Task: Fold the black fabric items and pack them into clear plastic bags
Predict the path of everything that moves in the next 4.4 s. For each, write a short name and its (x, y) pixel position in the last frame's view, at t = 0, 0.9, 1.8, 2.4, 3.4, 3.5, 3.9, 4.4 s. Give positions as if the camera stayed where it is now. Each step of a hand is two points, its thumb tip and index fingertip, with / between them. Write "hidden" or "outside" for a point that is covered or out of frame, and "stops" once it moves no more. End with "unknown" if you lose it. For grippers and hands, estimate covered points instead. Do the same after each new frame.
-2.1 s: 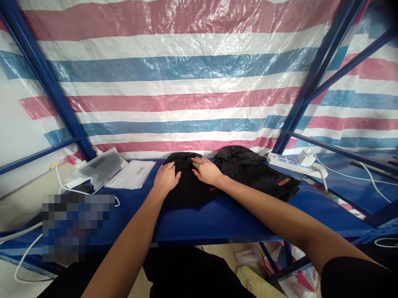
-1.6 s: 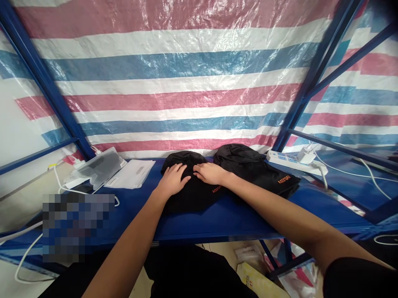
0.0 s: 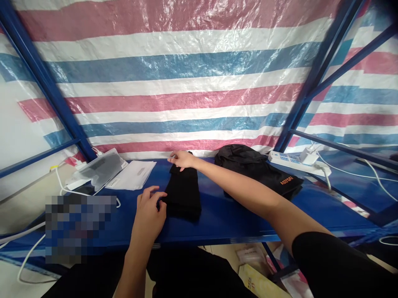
black fabric item with orange logo: (183, 192) (186, 197) (182, 179) (185, 182) (188, 172) (190, 172) (192, 172) (192, 167)
left hand: (161, 199)/(168, 194) (209, 250)/(203, 207) (180, 165)/(179, 160) (187, 170)/(187, 166) (180, 167)/(184, 163) (186, 170)/(190, 165) (191, 175)/(189, 164) (195, 181)/(193, 177)
right hand: (167, 161)/(169, 158) (170, 175)/(168, 165) (185, 172)/(183, 166) (182, 179)/(180, 161) (189, 182)/(193, 161) (190, 181)/(194, 161) (193, 187)/(187, 167) (201, 180)/(195, 177)

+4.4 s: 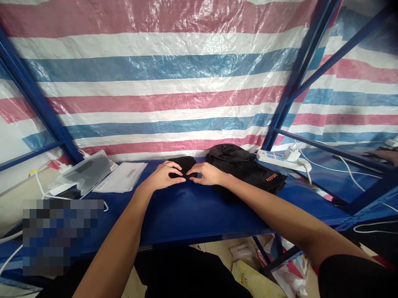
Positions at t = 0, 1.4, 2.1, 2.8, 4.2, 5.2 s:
left hand: (185, 181)/(184, 176) (176, 172)/(176, 173) (175, 173)/(173, 177) (174, 167)/(177, 167) (180, 173)/(184, 172) (183, 174)/(184, 166)
right hand: (191, 179)/(185, 176) (189, 175)/(186, 174) (188, 171)/(189, 170) (193, 168)/(186, 169) (189, 171)/(186, 169) (185, 179)/(182, 168)

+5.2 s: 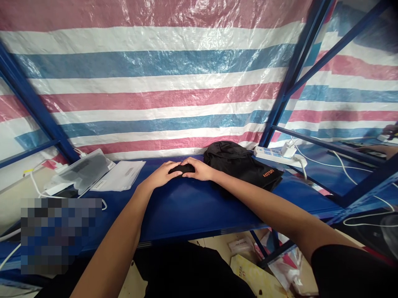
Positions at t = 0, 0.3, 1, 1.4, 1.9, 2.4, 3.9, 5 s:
black fabric item with orange logo: (182, 169) (181, 169) (180, 171) (178, 168) (184, 161) (185, 160) (179, 174) (186, 167)
clear plastic bag: hidden hidden hidden hidden (126, 173) (141, 161) (171, 165) (171, 156)
left hand: (181, 171)/(183, 163) (181, 176)/(180, 168) (181, 179)/(183, 172) (177, 173)/(177, 162) (137, 167)/(133, 167) (145, 161)/(147, 160) (176, 177)/(187, 155) (175, 156)/(172, 154)
right hand: (184, 176)/(181, 166) (183, 179)/(180, 166) (184, 179)/(173, 167) (181, 178)/(174, 169) (186, 167)/(184, 159) (186, 165)/(184, 157) (181, 177)/(173, 178) (182, 171)/(186, 161)

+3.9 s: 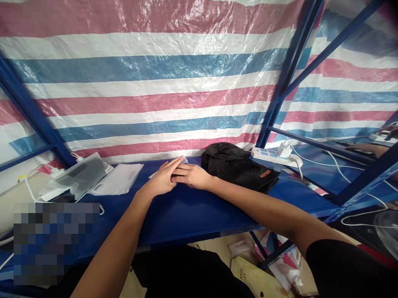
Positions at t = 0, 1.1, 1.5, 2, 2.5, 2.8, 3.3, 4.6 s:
black fabric item with orange logo: (178, 176) (185, 169) (184, 165) (185, 161) (185, 159) (189, 155) (185, 158) (178, 164)
clear plastic bag: (169, 167) (169, 158) (174, 152) (175, 147) (177, 144) (182, 147) (186, 154) (177, 161)
left hand: (175, 179)/(185, 157) (173, 159)/(170, 157) (173, 161)/(171, 159) (172, 159)/(172, 166) (176, 165)/(174, 164) (185, 170)/(181, 166) (194, 174)/(190, 170) (180, 166)/(182, 165)
right hand: (179, 180)/(171, 181) (181, 173)/(184, 163) (185, 164)/(189, 159) (187, 160)/(190, 157) (186, 159)/(191, 157) (189, 155)/(198, 157) (189, 149)/(188, 154) (185, 166)/(183, 167)

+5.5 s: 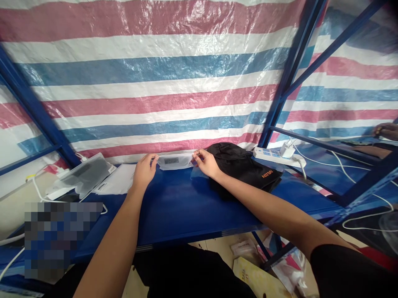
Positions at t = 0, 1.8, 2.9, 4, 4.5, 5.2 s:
black fabric item with orange logo: (175, 161) (95, 179) stops
clear plastic bag: (175, 160) (94, 178) stops
black fabric item with orange logo: (241, 165) (241, 165) (235, 172) (177, 187) (176, 189) (184, 197)
right hand: (193, 155)/(194, 157) (111, 156)/(115, 156) (210, 158)/(209, 155) (195, 193)/(185, 187) (195, 166)/(196, 162) (178, 164)/(169, 160)

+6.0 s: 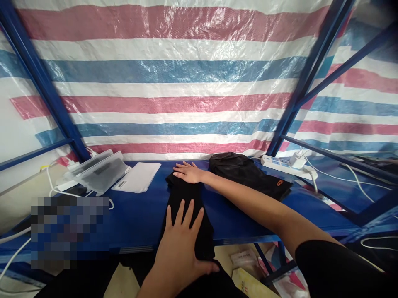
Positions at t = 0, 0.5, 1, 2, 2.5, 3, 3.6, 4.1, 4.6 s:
black fabric item with orange logo: (187, 200) (188, 198) (189, 178) (187, 175) stops
smartphone: (68, 231) (68, 231) (68, 231) (68, 231) (68, 231) (68, 231) (68, 231) (68, 231) (83, 218)
left hand: (211, 253)/(207, 208) (195, 197)/(191, 194) (188, 169)/(189, 170) (188, 176)/(183, 165) (186, 177)/(187, 166) (187, 188)/(190, 176) (187, 186)/(192, 173) unknown
right hand: (173, 174)/(173, 169) (192, 154)/(185, 168) (192, 168)/(193, 164) (193, 191)/(188, 164) (191, 189)/(188, 163) (190, 189)/(188, 163) (190, 188)/(185, 169) stops

